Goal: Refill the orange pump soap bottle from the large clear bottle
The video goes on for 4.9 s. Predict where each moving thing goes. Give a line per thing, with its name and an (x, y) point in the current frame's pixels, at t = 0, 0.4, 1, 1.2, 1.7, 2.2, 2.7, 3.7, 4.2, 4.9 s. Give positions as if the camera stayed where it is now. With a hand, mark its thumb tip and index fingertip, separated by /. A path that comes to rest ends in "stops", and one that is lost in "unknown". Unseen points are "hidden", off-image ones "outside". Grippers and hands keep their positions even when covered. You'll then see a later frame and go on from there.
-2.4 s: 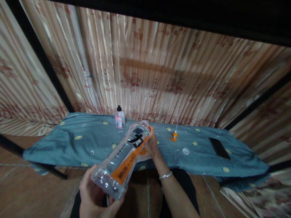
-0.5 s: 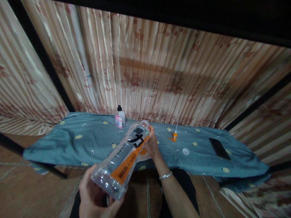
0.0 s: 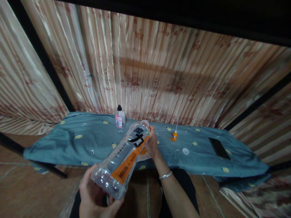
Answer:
left hand: (122, 183)/(95, 168) (121, 182)/(94, 167) (124, 183)/(98, 167) (125, 184)/(97, 167) (124, 182)/(97, 168) (126, 182)/(96, 167) (126, 183)/(98, 167) (126, 182)/(98, 167) (127, 180)/(94, 161) (129, 181)/(98, 167)

